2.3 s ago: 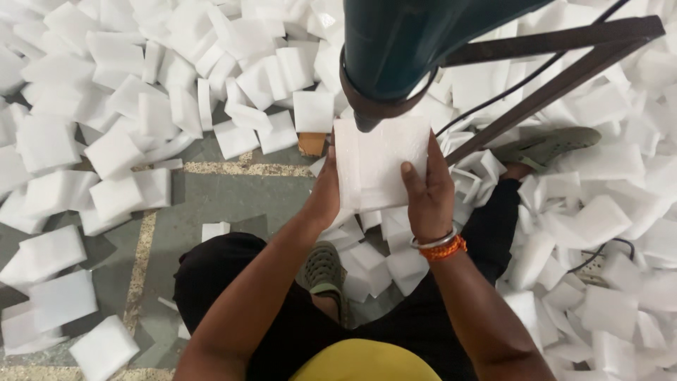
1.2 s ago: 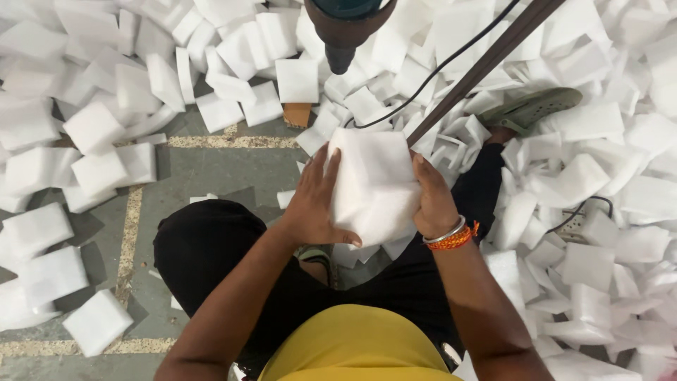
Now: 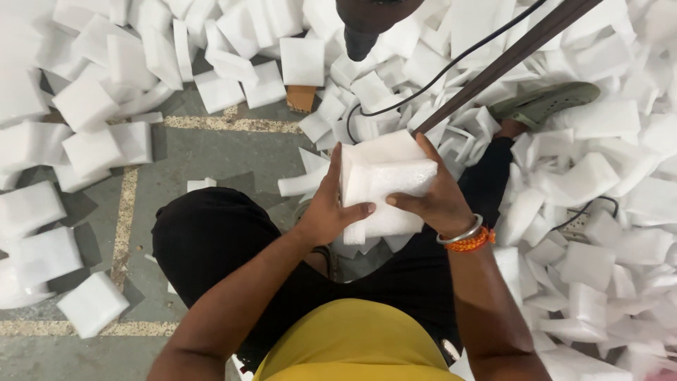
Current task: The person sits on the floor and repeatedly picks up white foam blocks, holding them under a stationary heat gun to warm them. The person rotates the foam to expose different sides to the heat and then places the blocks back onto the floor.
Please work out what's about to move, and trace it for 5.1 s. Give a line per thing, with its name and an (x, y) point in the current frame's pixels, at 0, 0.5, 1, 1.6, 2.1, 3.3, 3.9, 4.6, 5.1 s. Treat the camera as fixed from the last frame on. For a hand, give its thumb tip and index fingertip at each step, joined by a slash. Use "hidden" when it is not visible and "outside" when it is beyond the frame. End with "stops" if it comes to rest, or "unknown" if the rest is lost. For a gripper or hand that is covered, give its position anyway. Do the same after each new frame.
white foam corner block: (385, 186) (375, 173) (359, 91) (363, 90) (369, 156) (359, 97) (235, 83) hidden hidden
left hand: (375, 207)/(334, 143) (348, 165)/(330, 131) (324, 53)/(321, 41) (317, 71)/(314, 42) (350, 214)/(330, 126) (321, 120)/(324, 105) (201, 98)/(181, 102) outside (213, 218)/(198, 204)
right hand: (389, 202)/(412, 137) (401, 165)/(415, 137) (393, 53)/(393, 33) (378, 62)/(398, 35) (409, 134)/(392, 131) (409, 73)/(414, 55) (360, 136)/(360, 126) (348, 213)/(356, 211) (375, 214)/(376, 208)

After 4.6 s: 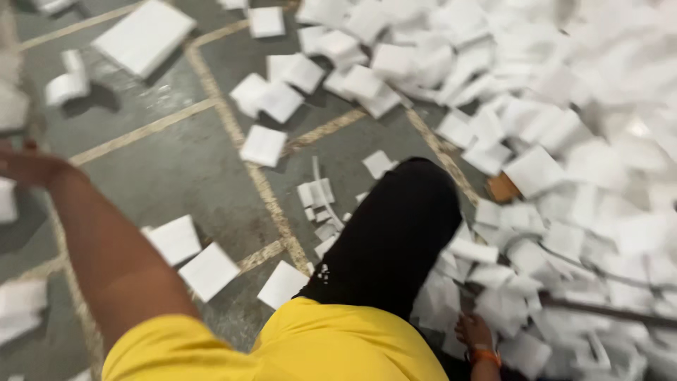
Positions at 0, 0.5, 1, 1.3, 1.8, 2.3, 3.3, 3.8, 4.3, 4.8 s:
white folded foam piece: (470, 130) (470, 130) (470, 130) (470, 130) (481, 152) (476, 214) (512, 336) (589, 318) (555, 301) (559, 292)
white square foam piece: (479, 159) (479, 159) (479, 159) (479, 159) (479, 159) (479, 159) (422, 212) (516, 211) (509, 261) (507, 253)
left hand: (138, 153)/(119, 156) (361, 192)/(361, 175) (429, 185)/(438, 163) (469, 151)/(487, 135) (465, 173)/(464, 165) (439, 222)/(446, 222) (422, 217)/(411, 202) (522, 209)/(523, 176) (515, 283)/(523, 234) (523, 273)/(528, 218)
right hand: (452, 297)/(453, 301) (460, 319)/(461, 316) (454, 330)/(459, 324) (454, 330)/(457, 325) (457, 319)/(459, 315) (495, 262)/(517, 246) (523, 346)/(524, 343) (579, 334)/(624, 336) (560, 324)/(603, 317) (565, 313)/(605, 305)

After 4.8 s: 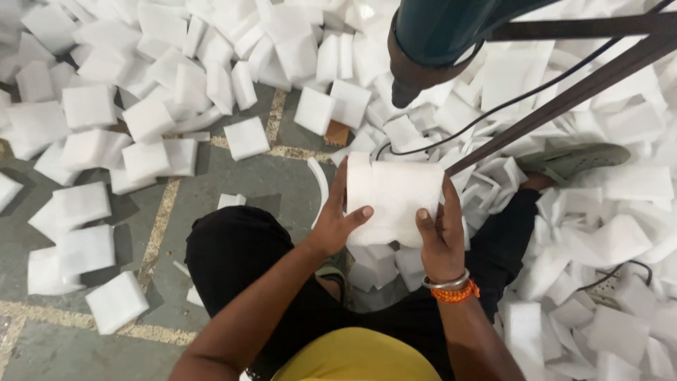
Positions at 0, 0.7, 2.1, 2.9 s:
white folded foam piece: (402, 201) (414, 195) (403, 193) (419, 212)
white square foam piece: (358, 196) (375, 187) (366, 194) (377, 198)
left hand: (374, 206)/(347, 154) (378, 181)/(368, 149) (358, 178)/(359, 156) (400, 243)/(358, 155)
right hand: (421, 209)/(441, 173) (433, 201)/(446, 174) (417, 196)/(444, 166) (418, 238)/(428, 178)

